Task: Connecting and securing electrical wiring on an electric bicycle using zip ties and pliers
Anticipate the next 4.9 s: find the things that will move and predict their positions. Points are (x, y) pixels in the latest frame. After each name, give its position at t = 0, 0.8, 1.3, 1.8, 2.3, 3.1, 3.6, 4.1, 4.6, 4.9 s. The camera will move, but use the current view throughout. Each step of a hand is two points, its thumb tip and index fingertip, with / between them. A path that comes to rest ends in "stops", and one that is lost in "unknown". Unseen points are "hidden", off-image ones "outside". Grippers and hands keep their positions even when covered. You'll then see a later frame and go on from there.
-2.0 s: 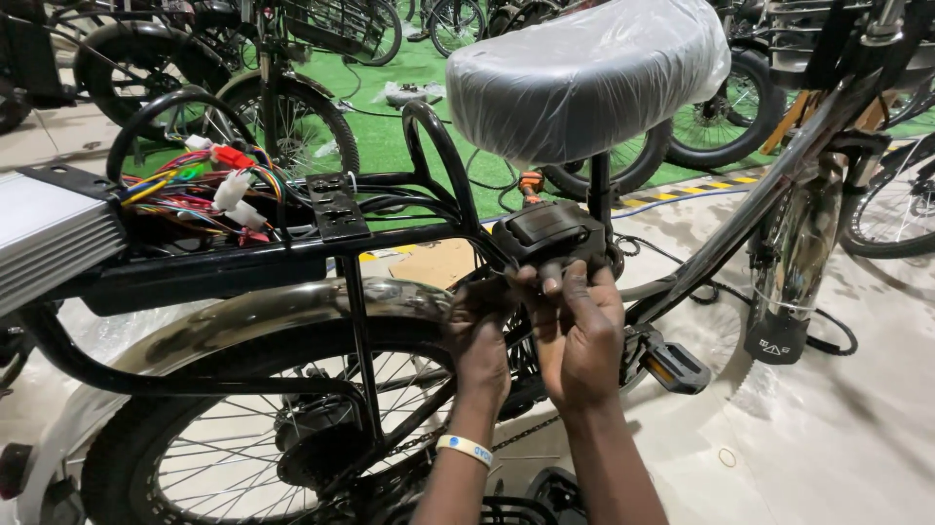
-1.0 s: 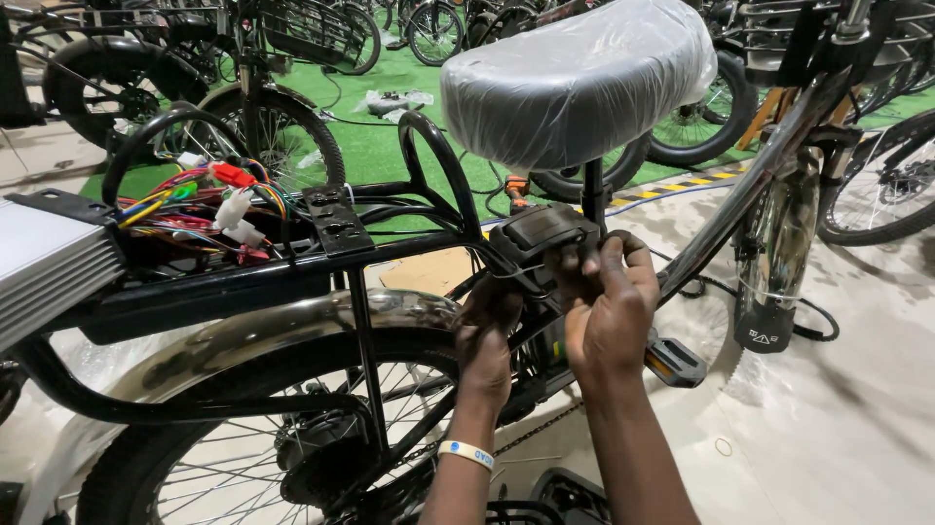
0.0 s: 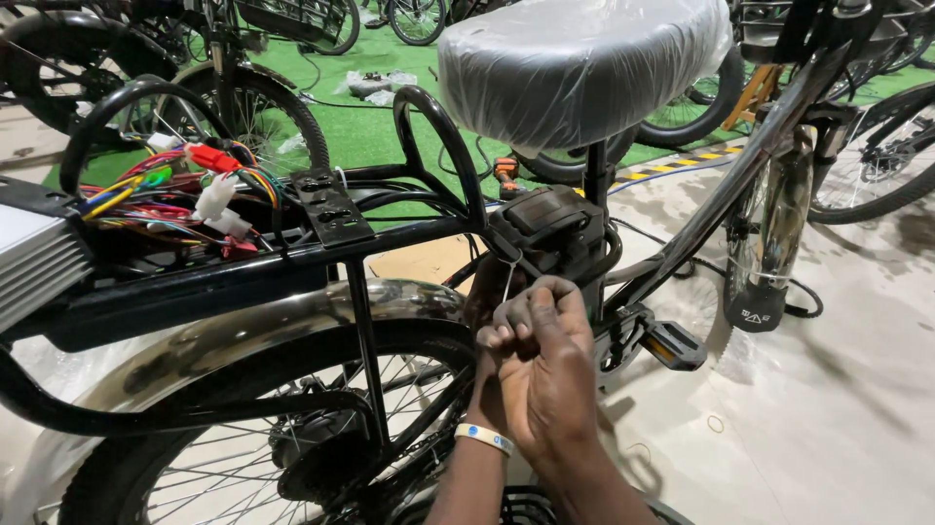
red and grey handled scissors: hidden hidden hidden hidden hidden outside outside outside (508, 382) (525, 391)
white zip tie: (510, 277) (510, 275) (512, 274) (516, 280) (521, 276) (531, 315) stops
left hand: (521, 294)/(522, 279) (496, 328)/(491, 302) (513, 285)/(500, 259) (521, 293)/(525, 277) (520, 321)/(512, 309) (501, 406)/(505, 391) outside outside (483, 326)/(497, 312) (510, 338)/(528, 327)
right hand: (541, 293)/(533, 295) (509, 300)/(513, 309) (528, 293)/(544, 322) (602, 232)/(573, 238) (599, 261)/(568, 298) (493, 500)/(506, 497) outside/(514, 513) (515, 475)/(527, 466) (529, 415)/(513, 384) (522, 418)/(520, 394)

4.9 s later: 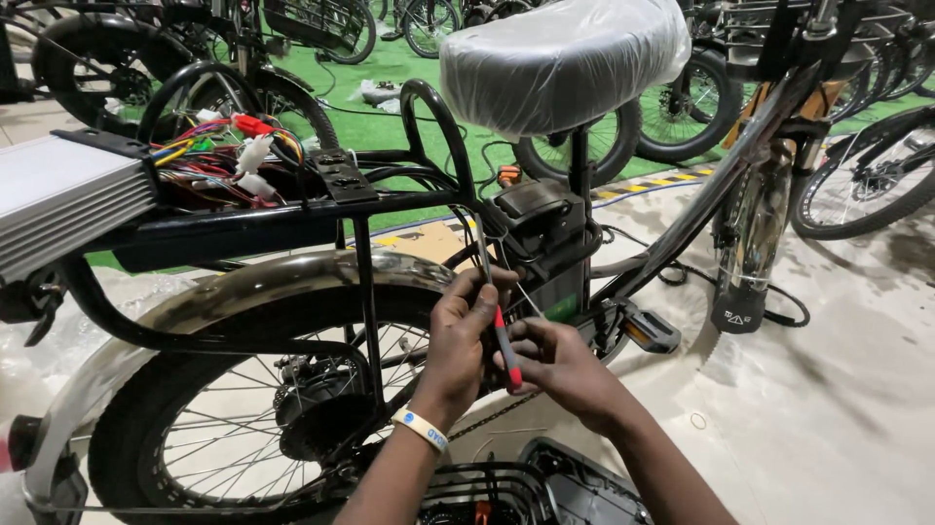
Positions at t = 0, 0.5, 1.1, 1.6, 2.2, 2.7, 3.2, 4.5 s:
red and grey handled scissors: (498, 318) (576, 345) (621, 263) (621, 200) (611, 186) (606, 183) (581, 337) (521, 451)
white zip tie: (517, 286) (517, 286) (514, 278) (523, 244) (525, 240) (523, 243) (496, 376) hidden
left hand: (491, 289)/(506, 281) (490, 257)/(497, 266) (509, 254)/(518, 253) (528, 241)/(524, 243) (527, 241)/(526, 249) (526, 245)/(515, 239) (499, 382)/(503, 373) outside/(424, 496)
right hand: (500, 358)/(501, 343) (600, 395)/(594, 383) (651, 305)/(655, 310) (634, 245)/(663, 250) (627, 223)/(652, 233) (619, 224)/(648, 230) (614, 381)/(640, 380) (531, 463)/(532, 455)

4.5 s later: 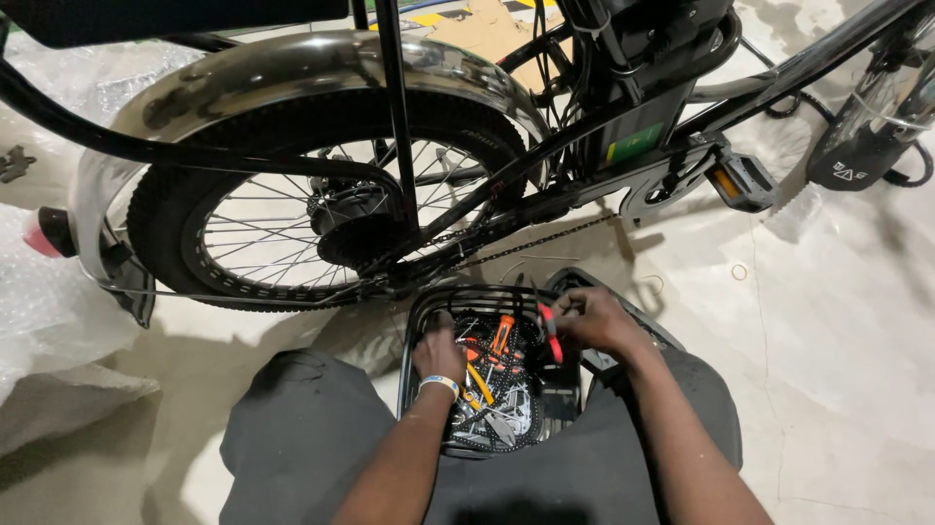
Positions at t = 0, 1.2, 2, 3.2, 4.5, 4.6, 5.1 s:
red and grey handled scissors: (546, 318) (526, 383) (510, 367) stops
white zip tie: hidden hidden hidden hidden (487, 315) (488, 308) (502, 279)
left hand: (461, 352)/(445, 325) (503, 295)/(491, 286) (454, 346)/(452, 351) (504, 376)/(499, 381) (500, 289)/(506, 293) (498, 286)/(505, 286) (490, 283)/(484, 287)
right hand: (552, 324)/(554, 315) (543, 392)/(545, 376) (507, 328)/(513, 313) (524, 275)/(532, 279) (509, 289)/(505, 280) (507, 286)/(504, 278) (520, 273)/(521, 253)

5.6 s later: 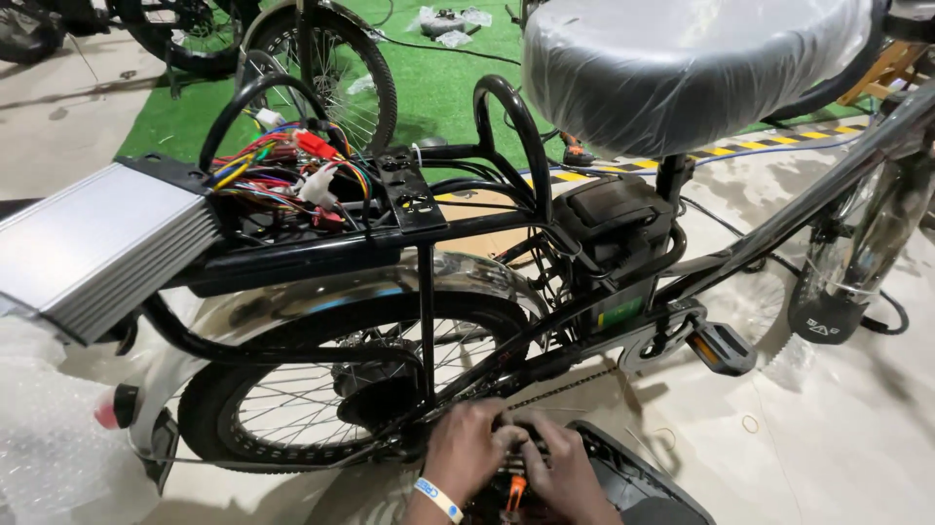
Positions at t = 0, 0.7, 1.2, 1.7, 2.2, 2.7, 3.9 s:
white zip tie: (507, 423) (569, 113) (569, 119) (544, 119) (549, 105) (535, 105) (546, 142)
left hand: (515, 428)/(498, 433) (447, 245)/(442, 195) (483, 231)/(477, 178) (466, 237)/(470, 221) (440, 253)/(457, 199) (454, 256)/(450, 203) (422, 199)/(455, 184)
right hand: (525, 443)/(516, 417) (545, 143)/(526, 181) (559, 142)/(522, 187) (541, 144)/(513, 182) (554, 138)/(526, 183) (542, 122)/(521, 180) (545, 153)/(507, 170)

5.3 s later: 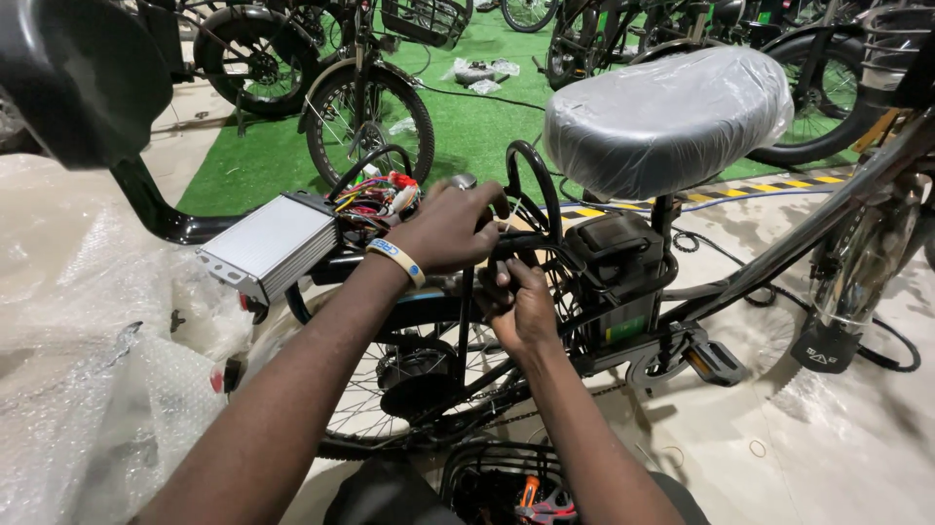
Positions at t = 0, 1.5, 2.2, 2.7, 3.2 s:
white zip tie: (501, 226) (502, 231) (522, 254) (511, 260) (497, 247)
right hand: (506, 260)/(525, 273) (518, 252)/(505, 239) (546, 261)/(544, 254) (528, 297)/(529, 297) (503, 286)/(509, 284)

